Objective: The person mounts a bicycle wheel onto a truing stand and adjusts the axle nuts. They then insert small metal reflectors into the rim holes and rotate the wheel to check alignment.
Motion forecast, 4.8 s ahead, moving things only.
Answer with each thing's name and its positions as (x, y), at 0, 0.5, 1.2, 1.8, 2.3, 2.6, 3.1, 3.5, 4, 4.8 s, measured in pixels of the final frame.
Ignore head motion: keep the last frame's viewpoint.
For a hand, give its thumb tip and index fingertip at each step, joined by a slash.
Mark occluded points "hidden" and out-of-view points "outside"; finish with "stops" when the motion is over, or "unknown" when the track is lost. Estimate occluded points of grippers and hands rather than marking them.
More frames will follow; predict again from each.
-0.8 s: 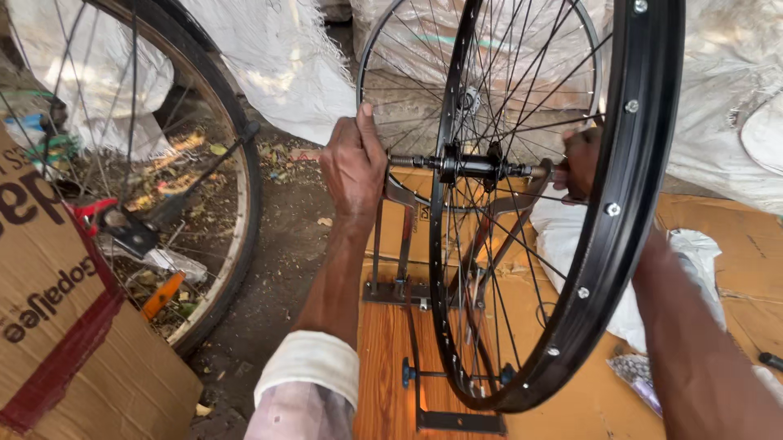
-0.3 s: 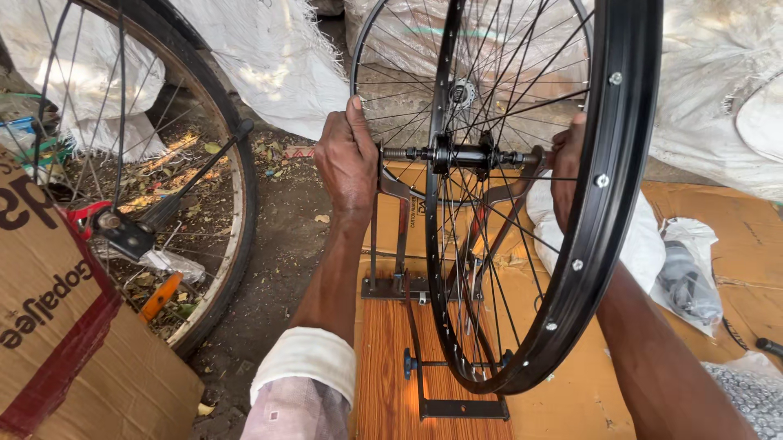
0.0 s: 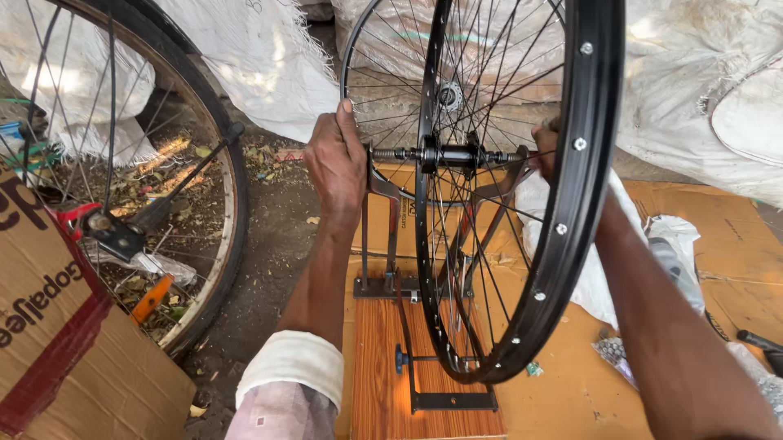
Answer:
black-rimmed bicycle wheel with black hub: (458, 155) (478, 158) (457, 153) (457, 154) (456, 157) (469, 158) (453, 154) stops
left hand: (341, 108)/(353, 137) outside (373, 264)/(403, 257) (353, 95)/(342, 126) (346, 95)/(351, 120) outside/(514, 33) (422, 334)/(427, 305) (338, 88)/(328, 125) (336, 96)/(348, 133) (341, 94)/(349, 134)
right hand: (532, 132)/(534, 133) (550, 131)/(551, 136) (535, 141)/(533, 150) (546, 145)/(536, 151) (552, 138)/(539, 142) (562, 139)/(541, 142) (543, 136)/(550, 140) (542, 153)/(534, 149) (523, 138)/(519, 137) (541, 119)/(545, 126)

